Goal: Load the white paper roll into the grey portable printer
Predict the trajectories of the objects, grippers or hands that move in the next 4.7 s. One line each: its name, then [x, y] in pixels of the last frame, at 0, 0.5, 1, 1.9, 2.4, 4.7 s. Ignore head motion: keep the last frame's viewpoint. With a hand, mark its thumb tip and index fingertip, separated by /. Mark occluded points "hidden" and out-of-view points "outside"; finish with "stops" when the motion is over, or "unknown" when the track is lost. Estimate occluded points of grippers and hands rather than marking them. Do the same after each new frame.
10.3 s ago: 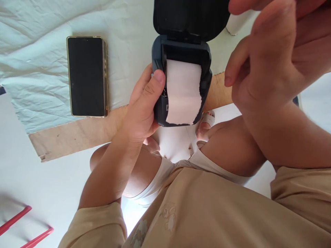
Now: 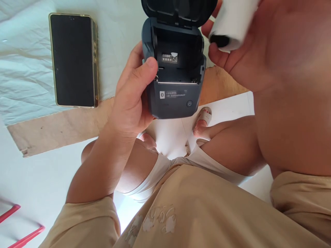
white paper roll: [233, 22] hidden hidden [162, 65] [178, 97] [178, 70]
left hand: [153, 54]/[161, 40] [157, 55]/[161, 40] [154, 57]/[155, 37] unknown

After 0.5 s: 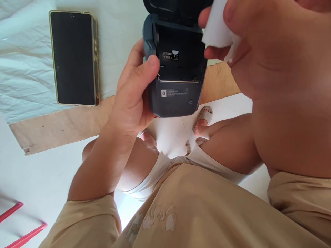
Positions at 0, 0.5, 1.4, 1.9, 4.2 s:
white paper roll: hidden hidden [164, 63] [179, 96] [179, 68]
left hand: [158, 52]/[163, 37] [155, 54]/[157, 34] unknown

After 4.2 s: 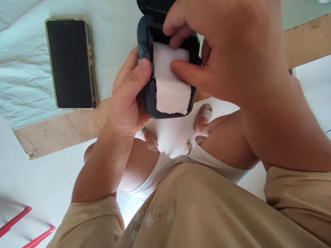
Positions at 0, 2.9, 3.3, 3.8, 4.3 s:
grey portable printer: [168, 68] [167, 67] [163, 67] [164, 67] [161, 64]
white paper roll: [171, 68] [172, 39] [167, 60] [166, 71] [167, 101]
left hand: [146, 51]/[161, 55] [152, 70]/[155, 44] [134, 56]/[154, 50] [163, 83]/[155, 54] [152, 29]/[143, 16]
right hand: [183, 61]/[172, 30] [192, 62]/[184, 28] [194, 57]/[184, 55] unknown

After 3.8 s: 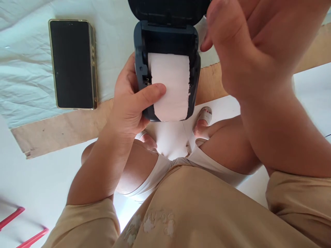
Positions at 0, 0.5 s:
white paper roll: [169, 74] [168, 104]
left hand: [166, 86]/[158, 57] [157, 34]/[148, 21]

